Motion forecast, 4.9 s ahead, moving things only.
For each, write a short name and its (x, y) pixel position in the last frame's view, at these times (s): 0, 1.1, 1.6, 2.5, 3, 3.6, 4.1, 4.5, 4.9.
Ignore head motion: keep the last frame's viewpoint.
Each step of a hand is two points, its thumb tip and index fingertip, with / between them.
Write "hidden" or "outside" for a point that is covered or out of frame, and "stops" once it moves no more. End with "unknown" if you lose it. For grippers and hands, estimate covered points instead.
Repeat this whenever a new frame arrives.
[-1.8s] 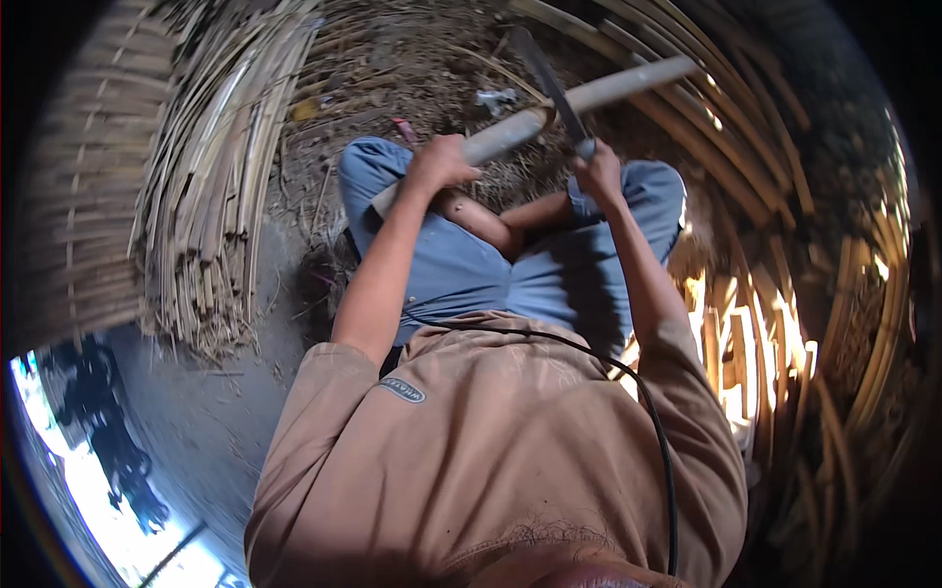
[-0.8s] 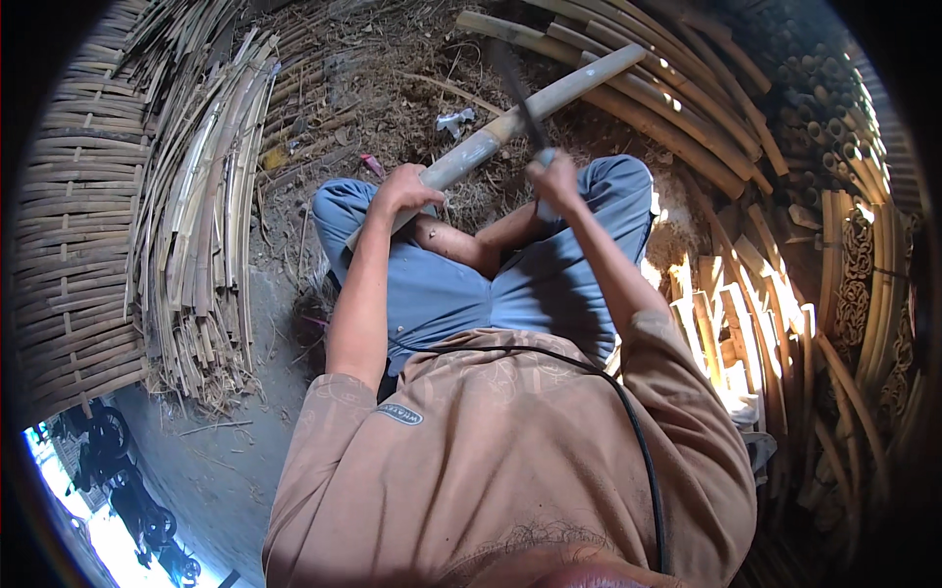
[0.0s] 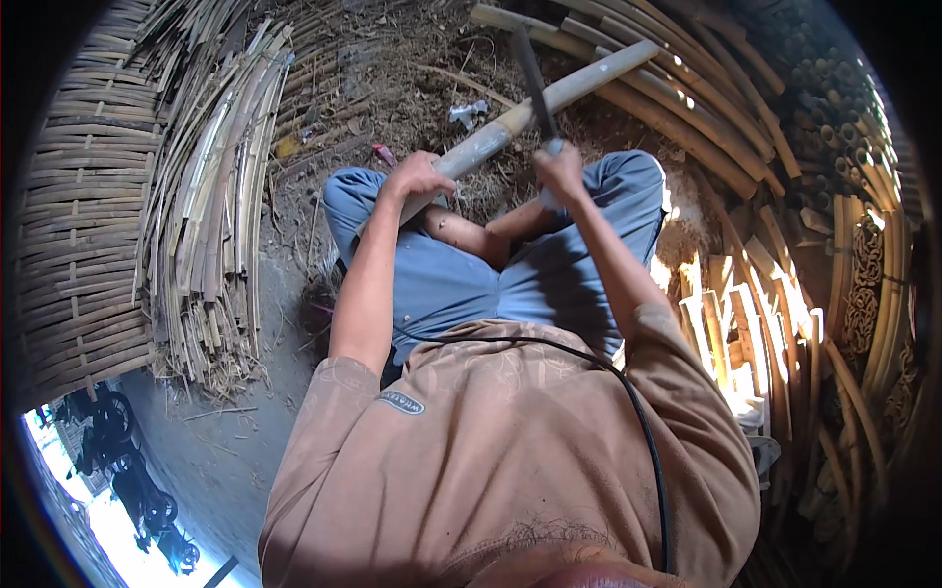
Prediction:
machete with pale handle: (537, 97) (513, 105) (513, 96) (524, 103) (513, 109) (487, 137) (493, 125) (504, 124) (570, 129)
right hand: (540, 160)/(546, 158) (538, 160)/(544, 153) (524, 163)/(529, 159) (530, 168)/(537, 164) (522, 172)/(527, 167) (526, 192)/(531, 184) (522, 196)/(531, 187) (523, 198)/(532, 192) (546, 178)/(553, 179)

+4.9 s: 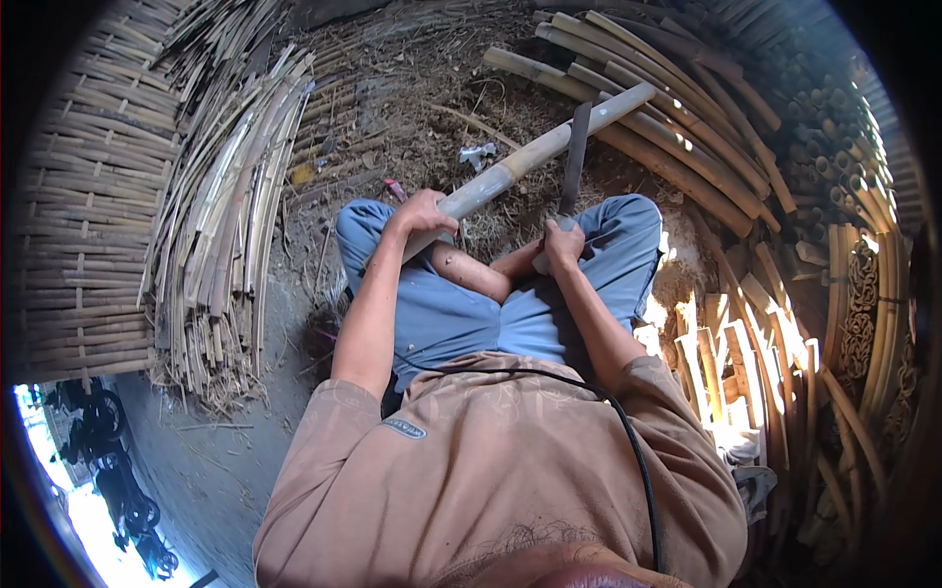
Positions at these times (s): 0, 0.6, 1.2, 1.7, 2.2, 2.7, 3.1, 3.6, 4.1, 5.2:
machete with pale handle: (573, 173) (582, 180) (562, 172) (608, 144) (676, 241) (669, 235) (670, 242) (639, 273) (638, 209) outside
gray-tan bamboo tube with node: (515, 165) (452, 106) (622, 23) (695, 122) stops
thick pale bamboo tube: hidden hidden hidden (675, 544) (675, 544) (675, 544) (673, 545) (769, 460) (906, 345) outside
left hand: (455, 230)/(449, 215) (409, 216)/(405, 202) (538, 66)/(535, 39) (447, 180)/(440, 166) (499, 182)/(492, 170) (703, 458)/(739, 464) (659, 502)/(667, 521) (826, 230)/(841, 220) unknown
right hand: (549, 221)/(556, 222) (552, 221)/(560, 226) (538, 216)/(548, 222) (567, 205)/(575, 205) (637, 277)/(638, 278) (619, 276)/(636, 278) (626, 279)/(640, 281) (624, 286)/(635, 285) (625, 308)/(634, 283) (539, 0)/outside

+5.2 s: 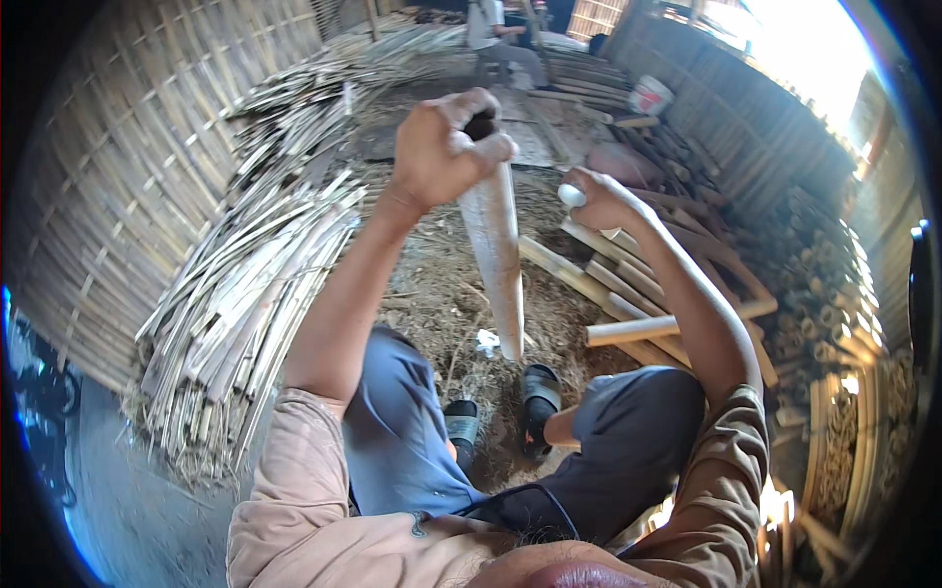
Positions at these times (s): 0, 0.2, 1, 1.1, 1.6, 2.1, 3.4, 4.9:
machete with pale handle: (571, 197) (513, 268) (523, 339) (518, 343) (500, 373) (524, 357) (537, 347) (547, 324)
thick pale bamboo tube: (493, 235) (459, 254) (463, 253) (464, 253) (466, 253) (479, 236) (481, 248) (472, 260)
left hand: (504, 141)/(492, 123) (515, 184)/(507, 156) (539, 217)/(554, 206) (544, 229)/(556, 215) (510, 202)/(521, 177) (528, 182)/(529, 162) (536, 194)/(538, 172) (526, 200)/(525, 178)
right hand: (578, 215)/(569, 183) (540, 281)/(524, 267) (555, 329)/(543, 320) (548, 329)/(536, 320) (534, 336)/(522, 333) (543, 317)/(532, 319) (571, 306)/(562, 310) (575, 304)/(563, 307)

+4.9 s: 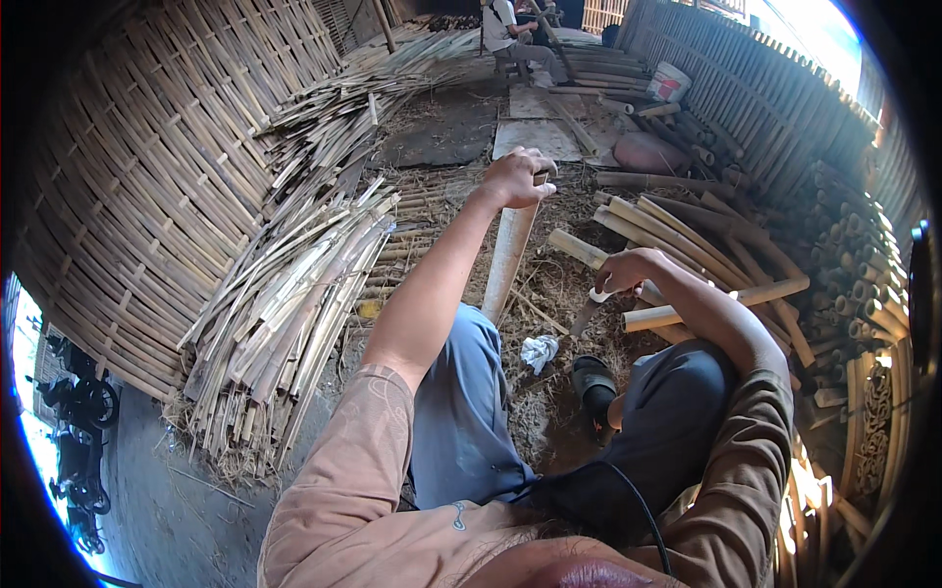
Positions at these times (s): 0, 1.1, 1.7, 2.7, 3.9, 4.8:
machete with pale handle: (586, 313) (587, 313) (587, 313) (587, 311) (607, 298) (656, 144)
thick pale bamboo tube: (509, 250) (512, 247) (514, 247) (500, 246) (524, 240) (561, 254)
left hand: (557, 191)/(554, 171) (559, 192)/(557, 173) (560, 193)/(559, 173) (539, 172)/(516, 141) (525, 154)/(498, 129) (612, 193)/(598, 153)
right hand: (612, 292)/(600, 295) (615, 292)/(602, 295) (616, 293)/(603, 296) (619, 291)/(604, 288) (633, 296)/(636, 292) (677, 185)/(688, 162)

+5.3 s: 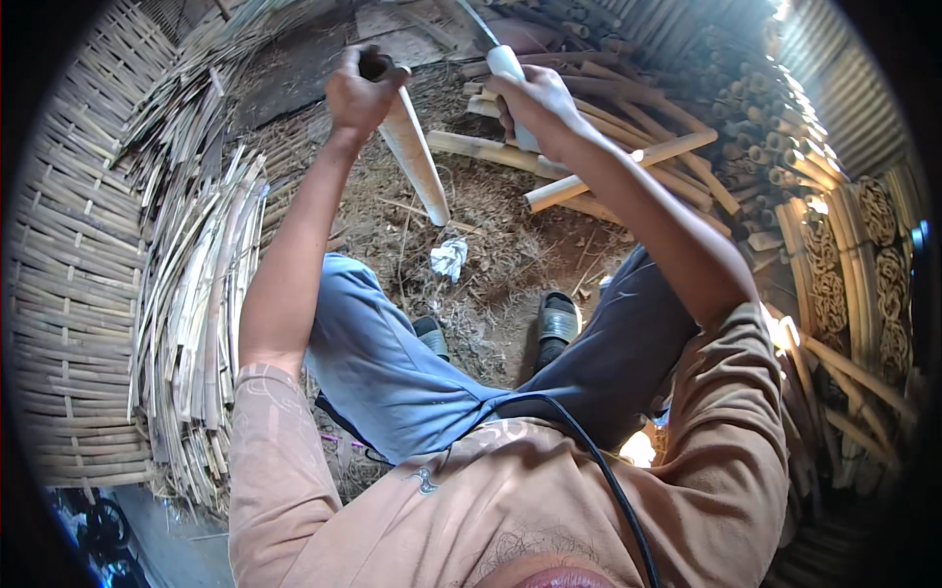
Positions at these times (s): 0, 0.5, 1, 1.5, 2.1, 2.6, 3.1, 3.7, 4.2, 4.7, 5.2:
machete with pale handle: (486, 35) (487, 179) (510, 212) (500, 203) (461, 186) (444, 216) (446, 234) (459, 229) (446, 237) (431, 227) (446, 239)
thick pale bamboo tube: (412, 150) (394, 199) (467, 162) (460, 161) (429, 218) (388, 196) (375, 217) (379, 208) stops
left hand: (411, 69)/(381, 50) (330, 170)/(299, 170) (401, 142)/(377, 128) (400, 151)/(376, 137) (353, 237)/(339, 228) (313, 204)/(303, 194) (280, 232)/(275, 224) (294, 211)/(283, 207) (285, 200)/(272, 193) (294, 199)/(283, 184) (293, 199)/(283, 185)
right hand: (494, 90)/(499, 98) (503, 237)/(505, 247) (513, 281)/(514, 285) (487, 271)/(487, 271) (484, 267)/(484, 258) (477, 276)/(481, 268) (466, 281)/(467, 277) (468, 282)/(476, 281) (466, 292)/(472, 289) (459, 287)/(464, 282) (465, 285)/(469, 280)

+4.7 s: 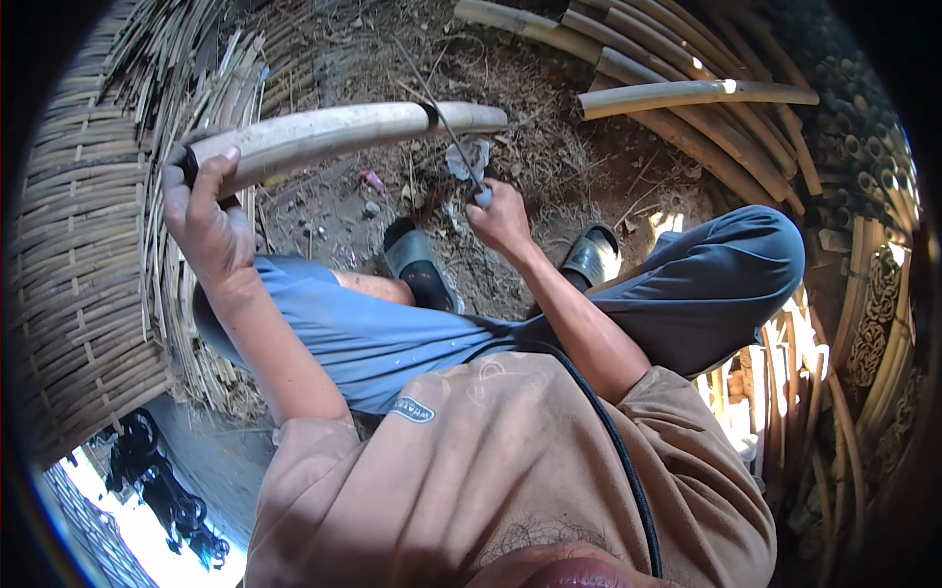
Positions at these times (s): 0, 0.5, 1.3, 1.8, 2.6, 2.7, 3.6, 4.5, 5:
machete with pale handle: (446, 126) (465, 142) (444, 126) (478, 133) (486, 138) (495, 149) (452, 140) (420, 132) (454, 134)
right hand: (475, 205)/(484, 197) (483, 202)/(491, 194) (473, 202)/(483, 189) (487, 208)/(494, 203) (488, 206)/(495, 203) (493, 208)/(501, 206) (471, 210)/(475, 199) stops

